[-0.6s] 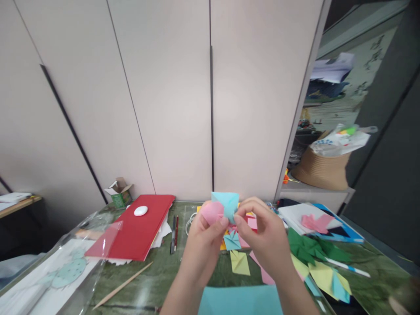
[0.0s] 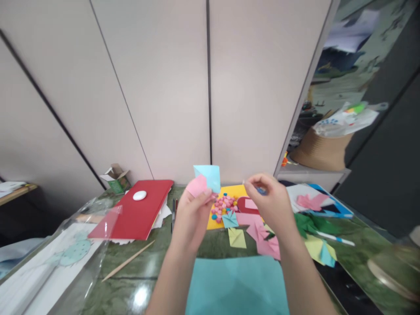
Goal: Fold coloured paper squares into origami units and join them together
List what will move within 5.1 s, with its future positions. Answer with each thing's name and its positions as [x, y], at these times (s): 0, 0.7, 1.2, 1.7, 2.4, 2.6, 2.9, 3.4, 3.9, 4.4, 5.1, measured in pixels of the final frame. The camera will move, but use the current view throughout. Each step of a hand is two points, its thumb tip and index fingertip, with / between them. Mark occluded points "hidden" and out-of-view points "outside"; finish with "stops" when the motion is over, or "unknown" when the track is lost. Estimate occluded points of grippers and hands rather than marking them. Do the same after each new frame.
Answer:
joined pink and blue origami units: [204, 180] [205, 181] [211, 183] [216, 185] [213, 184] [213, 184] [212, 184] [208, 184] [207, 187] [214, 192] [208, 188]
yellow origami unit: [237, 238] [237, 238] [237, 238] [237, 238] [237, 238] [240, 238] [241, 240] [238, 229] [227, 186] hidden hidden
left hand: [212, 190]/[209, 194] [212, 189]/[207, 185] [219, 190]/[215, 186] [224, 193]/[219, 188] [221, 190]/[215, 187] [221, 190]/[214, 186] [223, 190]/[214, 186] [218, 190]/[211, 186] [218, 192]/[213, 186] [224, 197]/[219, 195] [220, 193]/[218, 190]
right hand: [247, 185]/[248, 189] [276, 202]/[275, 204] [274, 199]/[274, 202] [230, 215]/[231, 210] [228, 230]/[230, 224] stops

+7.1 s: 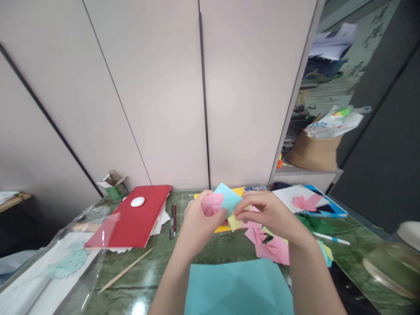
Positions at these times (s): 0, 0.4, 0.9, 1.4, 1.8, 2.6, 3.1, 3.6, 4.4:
yellow origami unit: [235, 220] [234, 217] [233, 213] [233, 211] [232, 210] [233, 207] [233, 203] stops
left hand: [226, 211]/[224, 206] [223, 212]/[222, 208] [222, 211]/[223, 209] [219, 211]/[222, 210] [219, 211]/[222, 210] [219, 210]/[220, 202] [219, 208]/[218, 199] [219, 208]/[216, 201] [215, 210]/[219, 207]
right hand: [237, 214]/[236, 219] [236, 212]/[234, 215] [234, 209]/[233, 213] [233, 208]/[233, 210] [231, 206]/[232, 209] [235, 205]/[235, 199] [236, 201]/[241, 187] [234, 201]/[235, 185] [231, 199]/[234, 186]

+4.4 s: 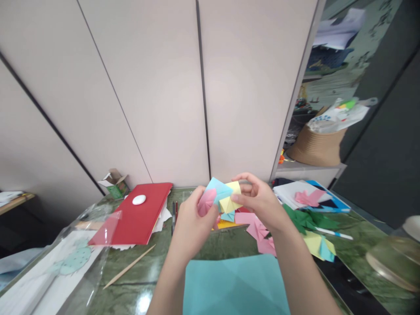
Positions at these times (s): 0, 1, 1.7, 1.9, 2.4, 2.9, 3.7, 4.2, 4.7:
right hand: [231, 196]/[234, 183] [230, 196]/[234, 183] [229, 197]/[227, 181] [229, 198]/[227, 182] [229, 198]/[228, 182] [229, 199]/[226, 178] [229, 204]/[223, 198] [228, 203]/[221, 197] [230, 199]/[223, 194]

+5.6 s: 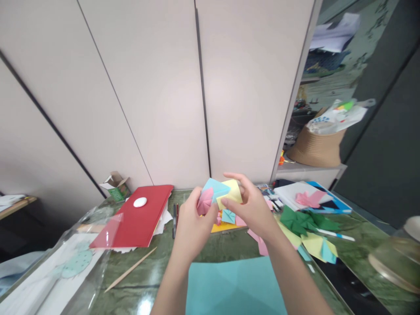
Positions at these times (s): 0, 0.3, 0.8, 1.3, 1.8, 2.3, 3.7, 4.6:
left hand: [219, 202]/[214, 207] [220, 204]/[214, 208] [218, 200]/[215, 203] [214, 200]/[215, 196] [221, 200]/[216, 195] [220, 198]/[208, 192] [215, 195]/[206, 187] [221, 197]/[214, 190]
right hand: [224, 200]/[224, 176] [224, 201]/[225, 174] [222, 198]/[228, 171] [223, 198]/[232, 164] [227, 196]/[234, 164] [225, 195]/[231, 166] [226, 192]/[225, 196] [228, 197]/[231, 203]

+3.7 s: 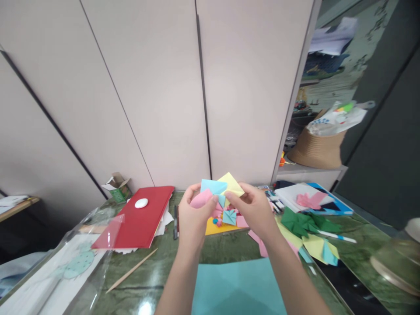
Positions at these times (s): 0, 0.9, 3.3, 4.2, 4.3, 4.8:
joined pink and blue origami units: [209, 193] [215, 195] [200, 203] [203, 205] [207, 210] [213, 210]
yellow origami unit: [230, 186] [235, 188] [206, 183] [211, 185] [218, 192] [218, 195]
left hand: [216, 196]/[207, 188] [222, 198]/[215, 191] [212, 192]/[203, 187] [212, 196]/[212, 186] [216, 201]/[218, 191] [211, 200]/[211, 191]
right hand: [227, 193]/[226, 197] [229, 198]/[232, 204] unknown

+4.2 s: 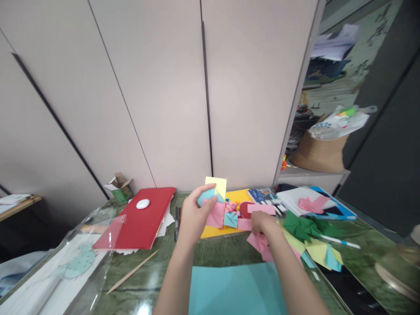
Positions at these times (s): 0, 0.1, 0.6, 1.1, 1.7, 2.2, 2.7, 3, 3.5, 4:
joined pink and blue origami units: [211, 206] [214, 211] [217, 211] [231, 219] stops
yellow origami unit: [217, 186] [223, 193] [222, 197] [238, 213] stops
thin white tape roll: hidden hidden [194, 213] [198, 210] [219, 187] [216, 186] [212, 188] [209, 189] [219, 188] [205, 200]
left hand: [216, 198]/[215, 188] [219, 202]/[221, 192] [214, 202]/[213, 193] [206, 214]/[203, 210] [224, 200]/[226, 195] [224, 201]/[227, 193] [221, 202]/[224, 192] [221, 200]/[223, 191] [228, 205]/[232, 200] [213, 208]/[213, 204]

